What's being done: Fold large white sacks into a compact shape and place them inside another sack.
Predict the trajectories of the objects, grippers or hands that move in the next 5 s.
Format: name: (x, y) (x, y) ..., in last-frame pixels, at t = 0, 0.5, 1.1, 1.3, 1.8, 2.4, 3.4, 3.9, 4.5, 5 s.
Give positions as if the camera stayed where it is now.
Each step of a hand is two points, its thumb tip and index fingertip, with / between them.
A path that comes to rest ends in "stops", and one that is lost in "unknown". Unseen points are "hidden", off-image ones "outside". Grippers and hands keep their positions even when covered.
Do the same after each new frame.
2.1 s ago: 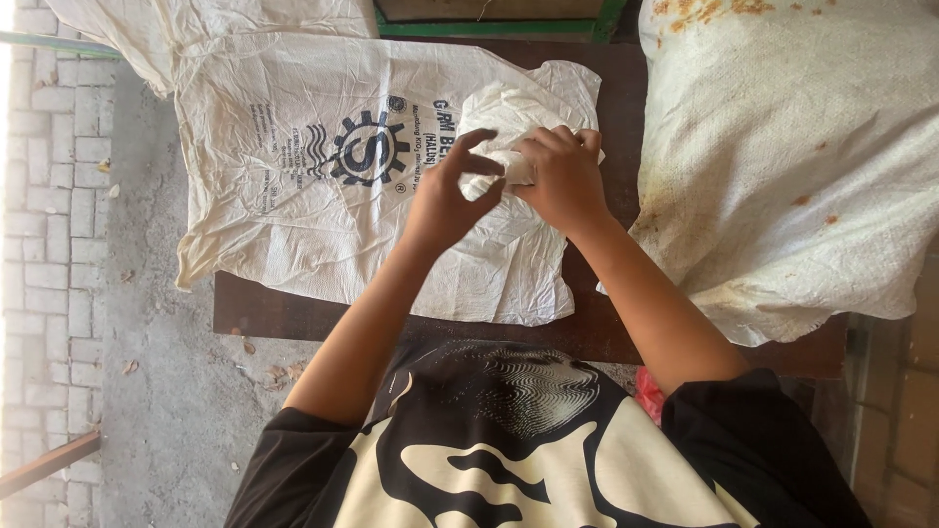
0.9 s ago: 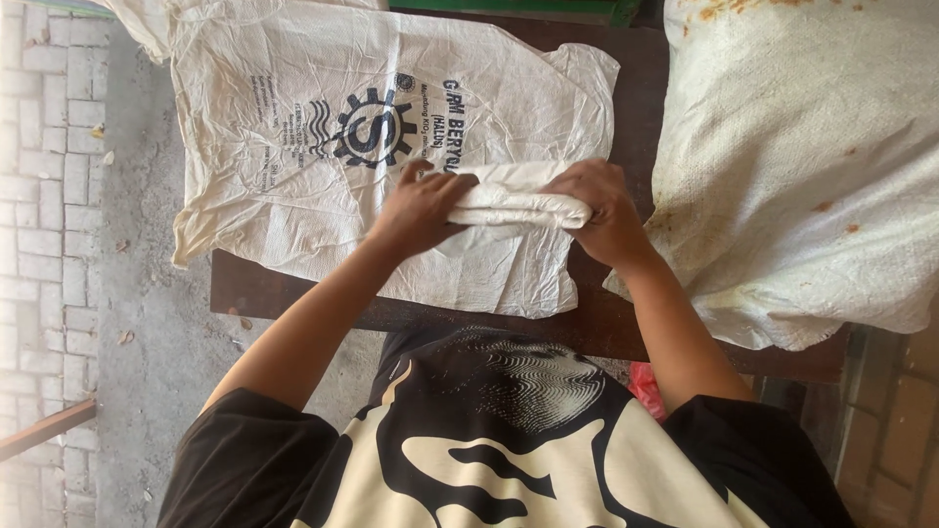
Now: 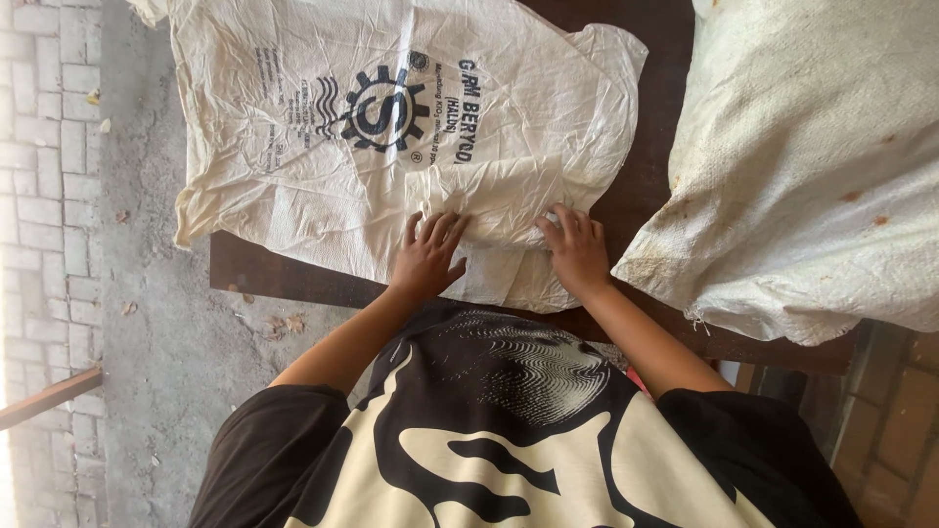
folded plain white sack: (491, 202) (490, 202) (490, 213) (486, 215) (482, 211) (486, 205) (482, 201) (538, 142) (529, 177) (529, 193)
left hand: (465, 260)/(466, 214) (462, 207)/(423, 176) (451, 190)/(433, 208) (446, 191)/(427, 211) (439, 186)/(426, 209) (501, 230)/(516, 191) (491, 230)/(516, 197) (473, 204)/(512, 177) (478, 223)/(502, 199) (470, 225)/(501, 201)
right hand: (559, 240)/(541, 220) (529, 231)/(544, 227) (526, 243)/(559, 181) (526, 247)/(555, 172) (519, 244)/(540, 168) (517, 238)/(538, 164) (527, 201)/(568, 138) (559, 214)/(548, 207) (580, 237)/(569, 221) (559, 237)/(551, 212)

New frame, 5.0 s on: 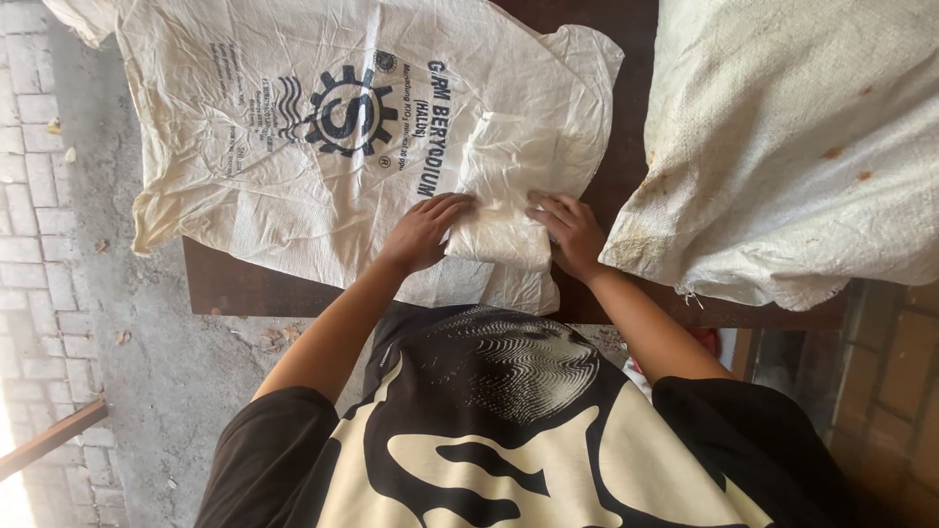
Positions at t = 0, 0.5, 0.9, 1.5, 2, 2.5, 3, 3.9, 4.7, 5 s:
folded plain white sack: (505, 194) (509, 164) (511, 158) (516, 152) (516, 159) (514, 147) (503, 215) (581, 273) (699, 353) (709, 355)
stuffed stained woven sack: (792, 135) (792, 135) (792, 135) (792, 135) (792, 135) (792, 135) (792, 135) (792, 135) (784, 172) (790, 161)
left hand: (449, 232)/(476, 206) (474, 196)/(468, 180) (488, 176)/(472, 170) (500, 149)/(471, 157) (500, 150)/(469, 153) (493, 143)/(462, 160) (483, 194)/(486, 207) (576, 290)/(617, 265) (739, 319)/(761, 294) (772, 280)/(775, 248)
right hand: (540, 235)/(529, 211) (536, 191)/(545, 189) (538, 185)/(554, 179) (521, 209)/(516, 141) (519, 177)/(517, 142) (520, 164)/(518, 129) (523, 240)/(514, 194) (573, 289)/(582, 259) (692, 371)/(702, 350) (700, 378)/(716, 350)

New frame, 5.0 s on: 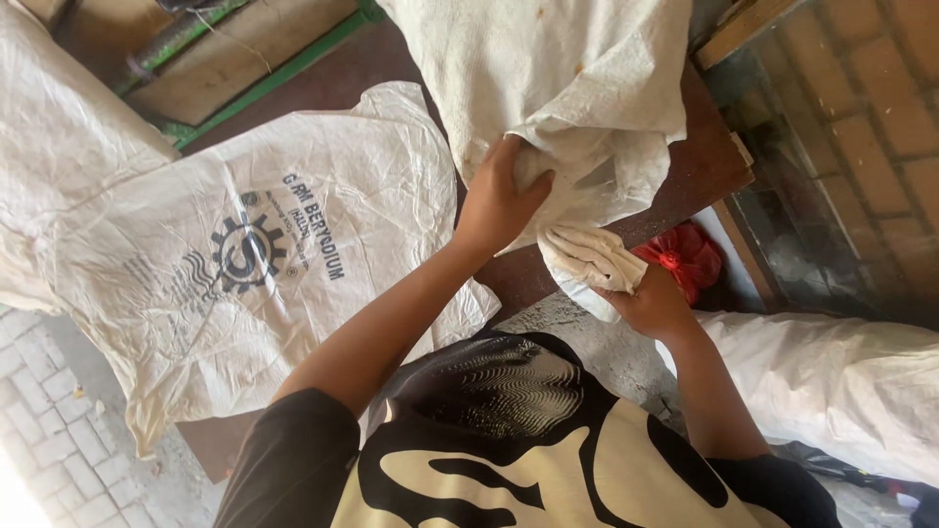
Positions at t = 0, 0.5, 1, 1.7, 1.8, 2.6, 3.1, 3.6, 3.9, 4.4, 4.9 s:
folded plain white sack: (591, 265) (678, 143) (582, 161) hidden hidden (561, 159) (593, 103) (536, 73) (577, 63) hidden hidden
stuffed stained woven sack: (550, 73) (530, 62) (527, 49) (523, 59) (526, 58) (516, 53) (512, 46) (512, 32) (516, 31) (500, 19) (510, 25)
left hand: (550, 178)/(534, 153) (505, 143)/(523, 91) (528, 123)/(547, 57) (534, 179)/(576, 114) (535, 182)/(579, 119) (474, 1)/outside (497, 55)/outside (483, 10)/outside (485, 14)/outside (491, 33)/outside (506, 80)/(521, 48)
right hand: (593, 290)/(598, 257) (658, 168)/(697, 164) (596, 159)/(585, 164) (598, 104)/(597, 113) (597, 105)/(597, 113) (563, 166)/(579, 145) (579, 130)/(626, 92) (539, 89)/(554, 30) (537, 55)/(535, 23) (494, 61)/(508, 35) (504, 56)/(516, 30)

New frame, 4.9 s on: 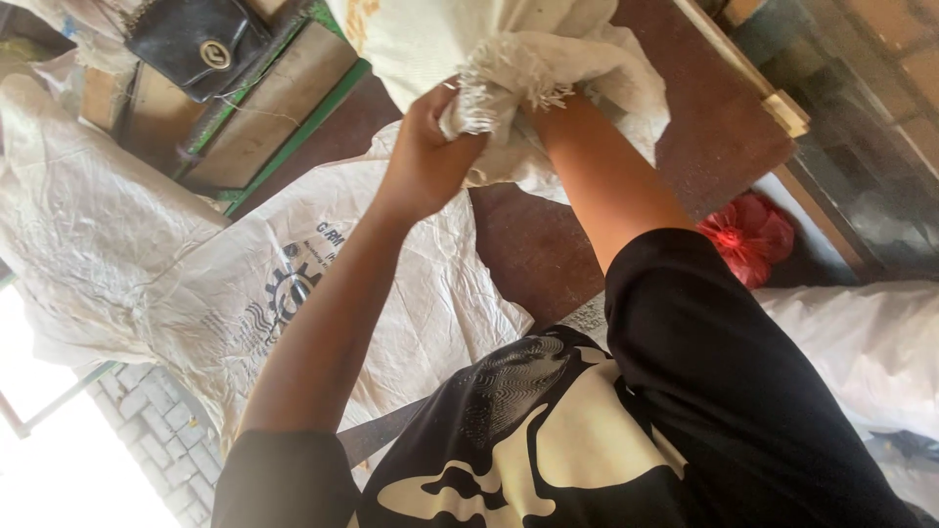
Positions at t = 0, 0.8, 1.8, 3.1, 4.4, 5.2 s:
folded plain white sack: hidden hidden (536, 87) (493, 161) hidden hidden
white sack with gear logo: (305, 296) (305, 296) (305, 296) (305, 296) (305, 296) (326, 302)
stuffed stained woven sack: (491, 51) (505, 36) (503, 35) (511, 59) (502, 61) (532, 79)
left hand: (486, 133)/(496, 98) (484, 71)/(485, 31) (481, 79)/(479, 17) (453, 164)/(429, 103) (460, 174)/(449, 130) (455, 347)/(423, 316)
right hand: (492, 82)/(500, 52) (540, 66)/(548, 36) (537, 85)/(539, 73) (463, 182)/(487, 117) (506, 228)/(496, 215) (499, 308)/(476, 283)

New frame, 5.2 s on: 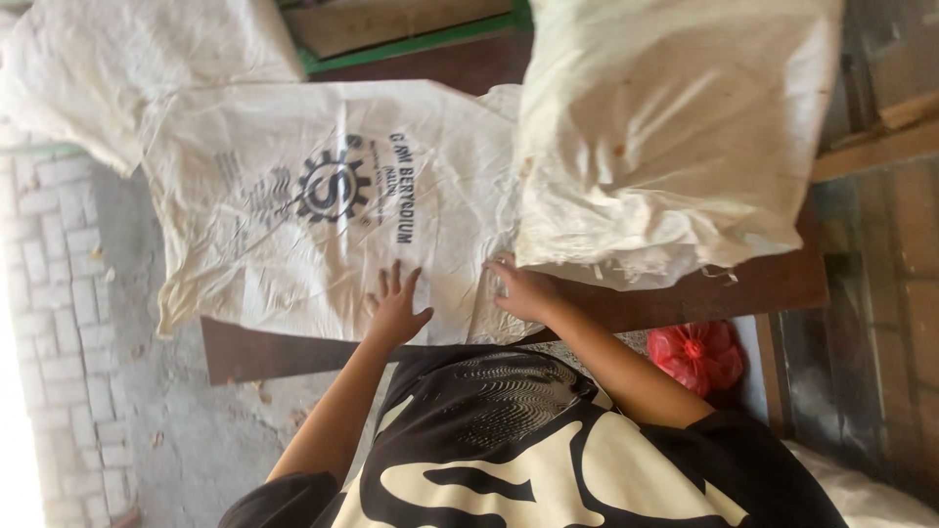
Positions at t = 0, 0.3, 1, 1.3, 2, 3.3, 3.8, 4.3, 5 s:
white sack with gear logo: (349, 208) (333, 219) (329, 213) (326, 213) (319, 223) (284, 223) (293, 219) (292, 219) (312, 210)
left hand: (431, 315)/(416, 271) (435, 328)/(417, 271) (426, 325)/(420, 270) (411, 324)/(425, 271) (400, 333)/(413, 293) (426, 285)/(425, 259) (441, 309)/(439, 269) (435, 331)/(448, 295) (449, 282)/(453, 274)
right hand: (493, 303)/(484, 270) (494, 313)/(484, 267) (500, 303)/(493, 264) (508, 303)/(500, 266) (505, 295)/(506, 261) (439, 283)/(449, 251) (458, 298)/(451, 265) (462, 222)/(480, 208) (419, 207)/(435, 186)

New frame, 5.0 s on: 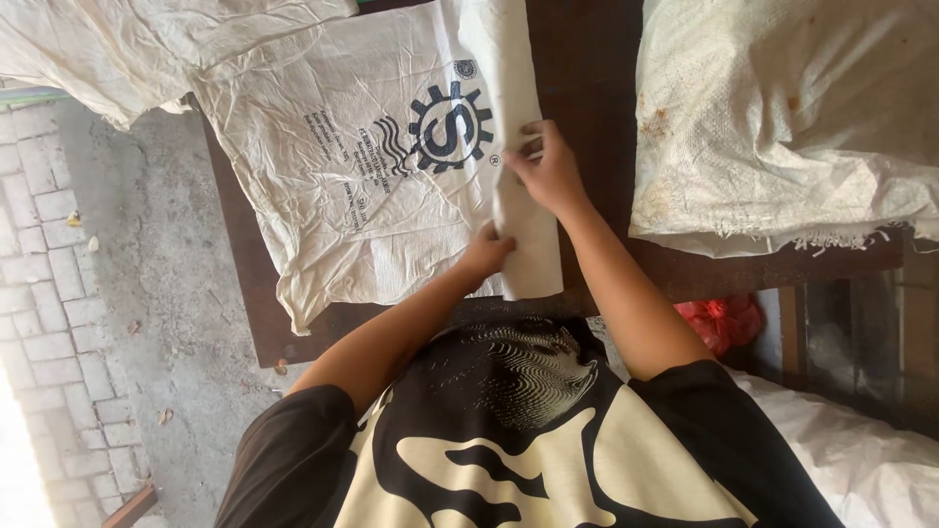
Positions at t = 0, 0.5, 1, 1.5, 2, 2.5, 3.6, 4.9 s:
white sack with gear logo: (403, 154) (394, 151) (389, 146) (388, 155) (392, 153) (394, 145) (362, 153) (380, 180)
left hand: (515, 241)/(513, 232) (497, 258)/(495, 259) (494, 267)/(502, 219) (491, 274)/(499, 228) (493, 271)/(503, 223) (494, 265)/(500, 216) (442, 207)/(454, 207) (388, 254)/(386, 255)
right hand: (509, 157)/(526, 133) (496, 195)/(482, 133) (491, 193)/(477, 123) (453, 140)/(461, 76) (455, 101)/(452, 26) (516, 162)/(543, 104) (454, 230)/(456, 186) (483, 134)/(517, 112)

